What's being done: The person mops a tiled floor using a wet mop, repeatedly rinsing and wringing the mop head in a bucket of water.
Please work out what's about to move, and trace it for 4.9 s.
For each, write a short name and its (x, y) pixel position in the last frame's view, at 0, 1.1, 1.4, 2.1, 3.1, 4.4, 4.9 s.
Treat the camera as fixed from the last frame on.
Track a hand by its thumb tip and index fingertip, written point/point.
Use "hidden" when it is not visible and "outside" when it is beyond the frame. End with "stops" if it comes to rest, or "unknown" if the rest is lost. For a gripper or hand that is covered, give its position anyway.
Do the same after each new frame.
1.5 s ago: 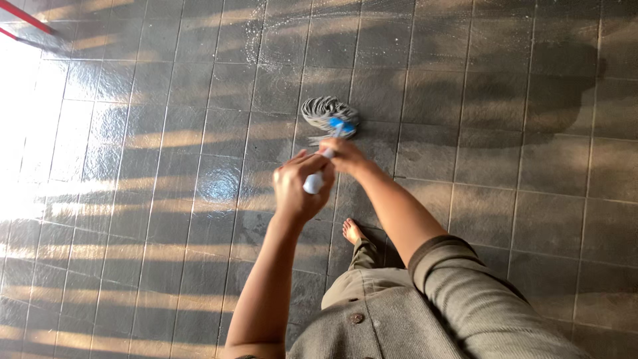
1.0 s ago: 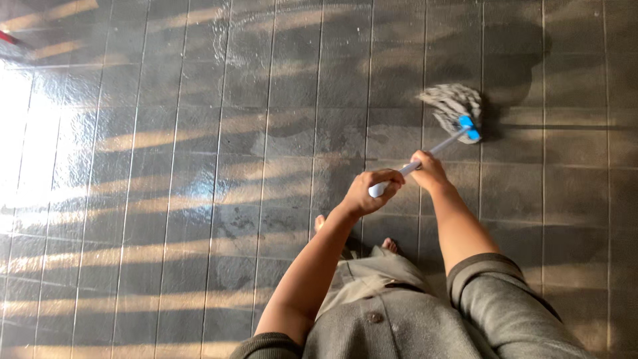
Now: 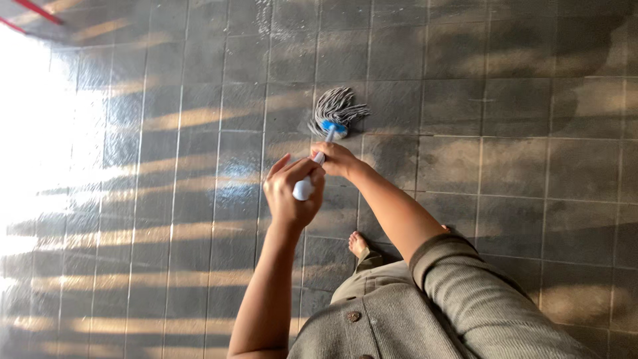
string mop with blue head and pale handle: (327, 142) (473, 117) (310, 131) (311, 173) (473, 221) (440, 254) (555, 278)
left hand: (315, 169)/(319, 170) (438, 154)/(443, 148) (297, 184)/(299, 180) (262, 211)/(275, 211) (421, 261)/(428, 259) (389, 293)/(398, 289) (501, 309)/(508, 305)
right hand: (313, 163)/(316, 161) (423, 138)/(440, 124) (297, 166)/(299, 146) (294, 197)/(295, 185) (420, 218)/(428, 215) (396, 243)/(405, 243) (492, 264)/(500, 260)

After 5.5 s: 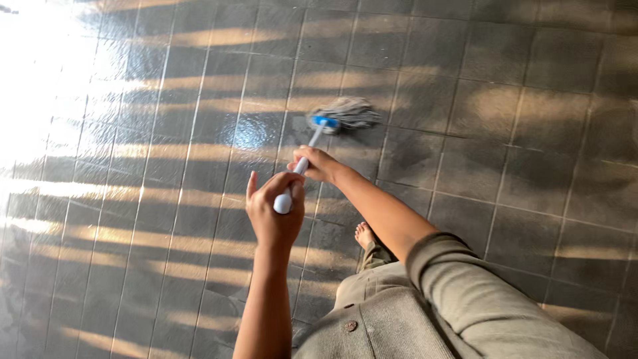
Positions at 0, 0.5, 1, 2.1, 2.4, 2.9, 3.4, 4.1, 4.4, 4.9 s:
string mop with blue head and pale handle: (312, 143) (304, 159) (531, 206) (291, 234) (271, 243) (439, 276) (631, 319) (351, 322) (291, 327) outside
left hand: (296, 182)/(300, 181) (269, 187)/(277, 189) (484, 224)/(489, 220) (282, 317)/(284, 310) (278, 310)/(279, 305) (386, 320)/(396, 315) (586, 356)/(587, 349) outside outside outside
right hand: (291, 165)/(300, 166) (291, 180)/(291, 175) (472, 204)/(480, 203) (286, 249)/(287, 238) (271, 252)/(271, 252) (390, 269)/(397, 261) (553, 301)/(562, 294) (320, 316)/(325, 312) (280, 319)/(284, 318) (382, 352)/(384, 346)

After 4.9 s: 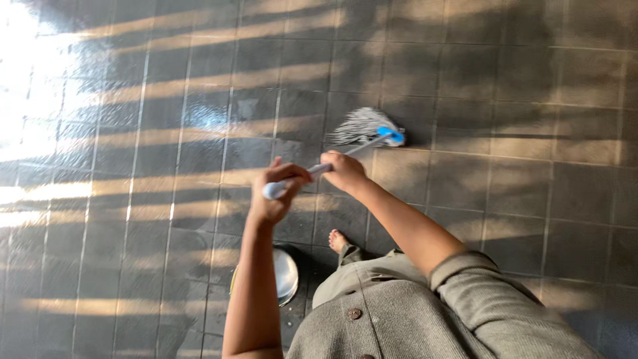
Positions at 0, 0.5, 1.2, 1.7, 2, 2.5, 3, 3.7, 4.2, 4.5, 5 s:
string mop with blue head and pale handle: (354, 152) (515, 174) (252, 150) (208, 178) (269, 182) (226, 193) (212, 284) (193, 334) (201, 330) outside (229, 330)
left hand: (300, 176)/(305, 181) (470, 194)/(475, 193) (243, 209)/(244, 207) (164, 233)/(176, 228) (188, 206)/(203, 202) (284, 182)/(256, 173) (137, 295)/(143, 290) (193, 325)/(198, 327) (200, 323)/(211, 324) outside (235, 312)/(239, 316)
right hand: (325, 173)/(326, 168) (462, 179)/(473, 182) (249, 172)/(254, 169) (212, 202)/(211, 196) (248, 197)/(251, 188) (190, 233)/(204, 204) (238, 278)/(214, 254) (228, 344)/(206, 322) (251, 325)/(237, 302) (227, 336)/(212, 311) (246, 322)/(234, 300)

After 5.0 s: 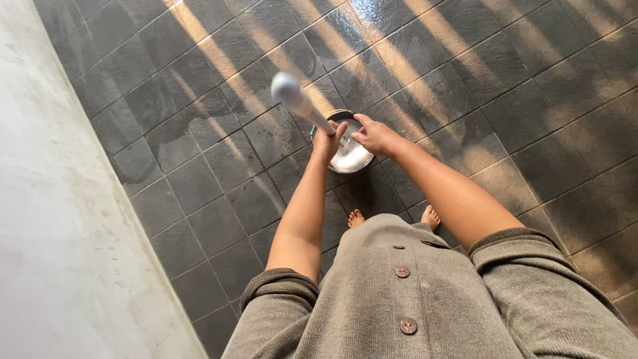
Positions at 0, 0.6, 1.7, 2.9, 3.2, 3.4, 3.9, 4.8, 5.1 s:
string mop with blue head and pale handle: (329, 130) (329, 80) (300, 138) (336, 190) (346, 181) (345, 179) (332, 181) stops
left hand: (347, 123)/(340, 130) (294, 53)/(291, 35) (280, 140)/(283, 119) (321, 124)/(348, 122) (340, 111)/(355, 122) (340, 105)/(352, 114) (313, 123)/(350, 109) (349, 115)/(346, 116) (347, 115)/(348, 113)
right hand: (354, 137)/(357, 114) (316, 82)/(321, 78) (325, 115)/(324, 110) (362, 88)/(341, 91) (334, 97)/(333, 90) (328, 101)/(343, 75) (369, 68)/(340, 69) (333, 99)/(332, 88) (324, 82)/(319, 69)

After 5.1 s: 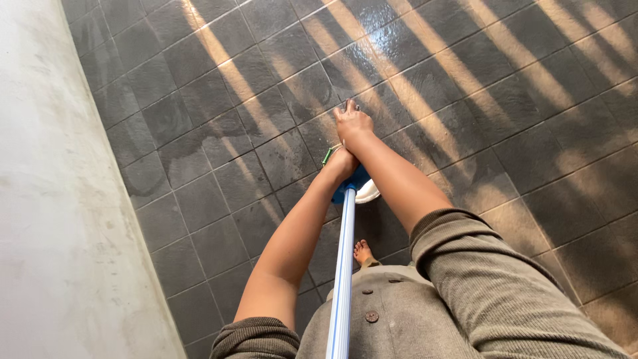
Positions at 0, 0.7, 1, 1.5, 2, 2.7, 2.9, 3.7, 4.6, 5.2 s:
string mop with blue head and pale handle: (348, 219) (338, 221) (338, 218) (369, 186) (543, 159) outside outside outside outside outside
left hand: (363, 153)/(364, 150) (366, 156)/(359, 151) (365, 152)/(359, 151) (393, 122)/(397, 130) (574, 94)/(587, 101) outside outside outside outside outside
right hand: (342, 120)/(338, 107) (325, 111)/(342, 116) (333, 110)/(339, 116) (405, 100)/(410, 85) outside outside outside outside outside outside

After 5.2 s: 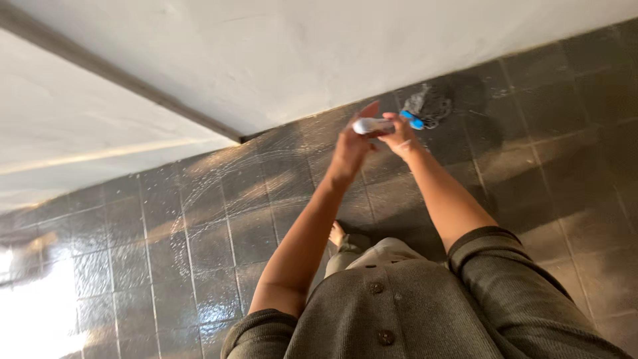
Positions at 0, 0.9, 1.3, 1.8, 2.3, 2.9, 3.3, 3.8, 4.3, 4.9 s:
string mop with blue head and pale handle: (394, 123) (219, 163) (302, 123) (457, 114) (307, 180) (198, 239) (237, 190) (159, 201) (68, 240) (74, 244)
left hand: (372, 132)/(371, 107) (236, 152)/(232, 164) (284, 112)/(292, 121) (435, 137)/(437, 134) (303, 214)/(303, 212) (244, 273)/(241, 262) (228, 244)/(222, 233) (108, 231)/(118, 236) (53, 260)/(54, 265) outside/(11, 272)
right hand: (381, 136)/(383, 119) (225, 178)/(232, 179) (292, 142)/(303, 145) (427, 136)/(435, 132) (297, 196)/(308, 193) (214, 240)/(219, 236) (255, 198)/(259, 188) (169, 208)/(183, 207) (106, 237)/(107, 236) (104, 241)/(112, 242)

